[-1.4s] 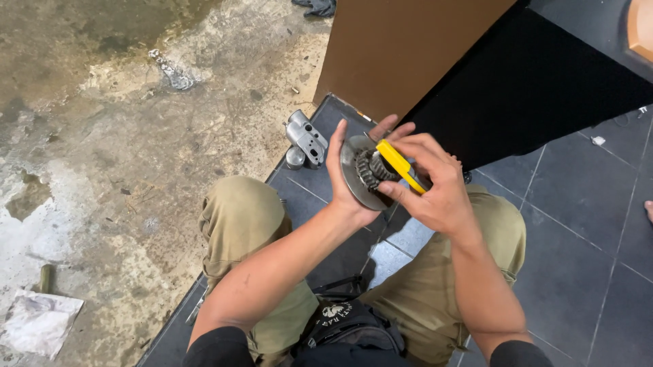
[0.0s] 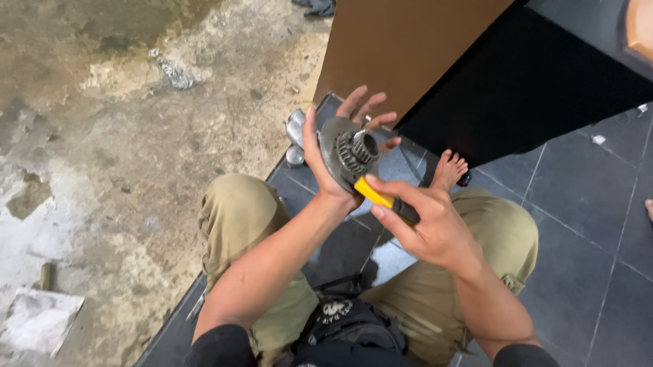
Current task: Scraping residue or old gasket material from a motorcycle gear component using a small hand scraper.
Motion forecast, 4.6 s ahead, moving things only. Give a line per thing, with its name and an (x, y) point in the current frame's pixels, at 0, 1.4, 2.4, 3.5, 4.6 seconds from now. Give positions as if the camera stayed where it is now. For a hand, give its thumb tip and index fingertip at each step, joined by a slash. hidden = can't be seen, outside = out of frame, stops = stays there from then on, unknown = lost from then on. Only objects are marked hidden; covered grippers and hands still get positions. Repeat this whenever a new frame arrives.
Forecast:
metal disc with gear hub: (350, 154) (353, 156) (367, 163) (349, 151) (346, 152)
yellow and black hand scraper: (388, 200) (387, 202) (404, 160) (383, 194) (386, 202)
left hand: (306, 109)/(364, 89) (310, 111)/(363, 81) (323, 117)/(386, 95) (303, 108)/(363, 88) (295, 121)/(344, 82)
right hand: (376, 212)/(372, 191) (377, 213)/(375, 188) (375, 169)/(393, 141) (373, 202)/(368, 181) (375, 210)/(368, 197)

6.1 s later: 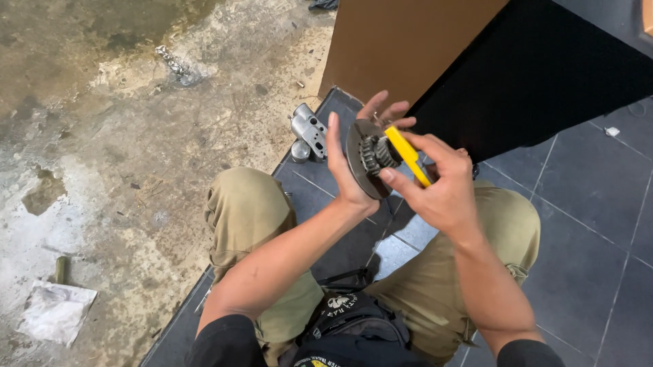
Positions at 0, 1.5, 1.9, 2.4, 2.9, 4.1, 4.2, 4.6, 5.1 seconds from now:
metal disc with gear hub: (370, 158) (359, 144) (359, 146) (361, 145) (362, 144) (368, 145) (368, 145) (368, 146) (363, 144)
yellow and black hand scraper: (409, 157) (382, 191) (386, 189) (390, 195) (391, 196) (388, 188) (390, 191) stops
left hand: (326, 118)/(384, 91) (326, 104)/(383, 80) (329, 104)/(382, 87) (337, 99)/(386, 89) (335, 100)/(387, 89) (343, 102)/(399, 94) (342, 101)/(397, 92) (344, 103)/(399, 96) (335, 102)/(389, 92)
right hand: (381, 169)/(398, 137) (375, 202)/(370, 178) (377, 200)/(373, 179) (382, 208)/(374, 186) (383, 210)/(374, 186) (379, 201)/(372, 179) (381, 204)/(374, 182) stops

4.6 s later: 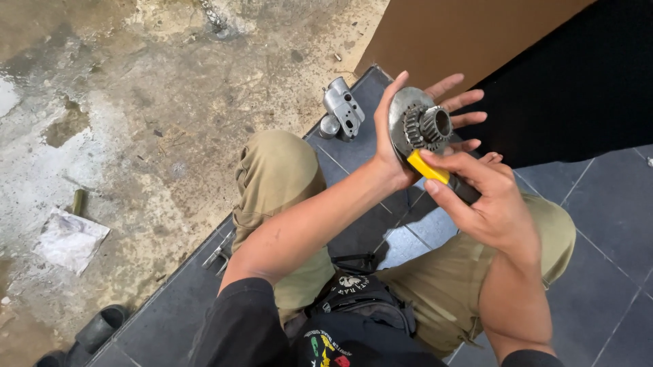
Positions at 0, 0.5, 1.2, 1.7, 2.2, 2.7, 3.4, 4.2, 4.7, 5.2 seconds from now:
metal disc with gear hub: (418, 126) (413, 123) (403, 115) (385, 108) (383, 104) stops
left hand: (402, 76)/(464, 75) (393, 72)/(453, 69) (379, 63)/(441, 53) (352, 66)/(401, 26) (351, 62)/(402, 23) (353, 61)/(404, 23) (355, 60)/(408, 22) (355, 57)/(414, 16) (354, 57)/(413, 20) (352, 61)/(405, 20)
right hand: (431, 188)/(427, 162) (432, 190)/(430, 164) (428, 185)/(428, 159) (434, 174)/(436, 148) (433, 178)/(433, 148) (435, 180)/(434, 149) (435, 184)/(435, 157) (440, 175)/(442, 147) (434, 181)/(437, 152) (430, 180)/(434, 153)

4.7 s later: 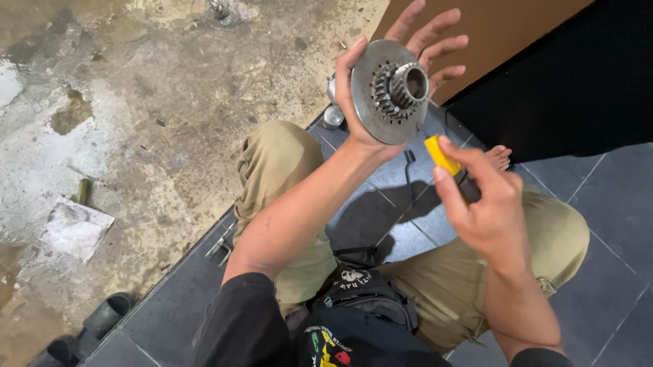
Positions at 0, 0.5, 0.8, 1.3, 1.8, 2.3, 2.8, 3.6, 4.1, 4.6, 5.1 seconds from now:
metal disc with gear hub: (390, 92) (388, 90) (386, 89) (386, 90) (386, 89) (385, 88) (400, 104) (428, 124) (408, 97) (401, 90) (397, 88)
yellow and black hand scraper: (452, 167) (448, 167) (443, 174) (442, 175) (441, 175) (436, 178) (487, 142) (473, 127) (478, 142) (455, 157) (444, 164)
left hand: (360, 43)/(423, 3) (357, 46)/(415, 2) (354, 45)/outside (353, 45)/(410, 3) (355, 44)/(413, 2) (353, 44)/outside (374, 58)/(430, 14) (411, 73)/(480, 74) (376, 42)/(457, 19) (372, 47)/(441, 3) (370, 48)/outside
right hand: (440, 174)/(445, 144) (436, 173)/(441, 144) (431, 182)/(434, 154) (429, 181)/(434, 154) (429, 182)/(432, 156) (426, 186)/(428, 160) (452, 154)/(474, 115) (437, 142)/(461, 100) (474, 148)/(489, 111) (445, 160)/(454, 137) (432, 167)/(438, 142)

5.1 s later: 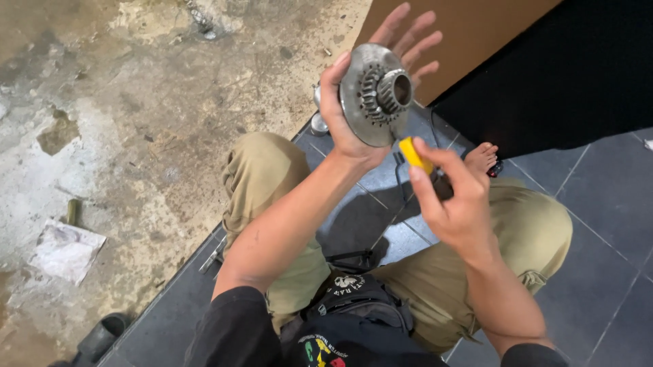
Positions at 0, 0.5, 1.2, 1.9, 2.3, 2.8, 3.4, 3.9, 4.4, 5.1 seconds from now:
yellow and black hand scraper: (425, 167) (424, 170) (425, 169) (427, 161) (418, 177) (420, 181) (425, 172) (426, 174) (429, 174) (424, 178)
left hand: (346, 58)/(406, 8) (345, 58)/(407, 10) (345, 58)/(408, 8) (343, 67)/(399, 10) (341, 71)/(390, 13) (339, 72)/(387, 15) (341, 72)/(390, 14) (342, 72)/(391, 15) (342, 75)/(394, 13) (340, 73)/(390, 17)
right hand: (415, 171)/(419, 146) (414, 177)/(415, 153) (412, 176)/(416, 153) (418, 166)/(422, 141) (408, 183)/(408, 156) (410, 186)/(411, 162) (414, 177)/(415, 157) (415, 178)/(415, 157) (419, 180)/(421, 160) (413, 184)/(415, 161)

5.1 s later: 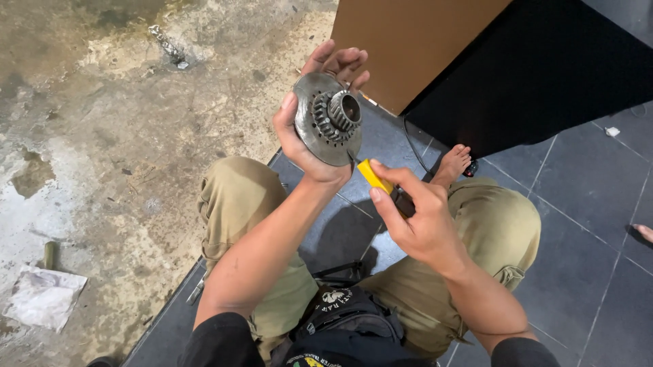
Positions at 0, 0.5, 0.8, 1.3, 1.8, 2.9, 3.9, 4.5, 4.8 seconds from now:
metal disc with gear hub: (328, 118) (328, 117) (327, 117) (325, 115) (327, 117) (325, 120) (322, 125) (319, 130) (320, 131)
left hand: (291, 97)/(332, 41) (289, 97)/(329, 40) (288, 97)/(329, 40) (287, 95)/(326, 38) (289, 96)/(331, 40) (289, 103)/(325, 42) (298, 124)/(314, 53) (297, 142)/(308, 69) (299, 142)/(310, 72)

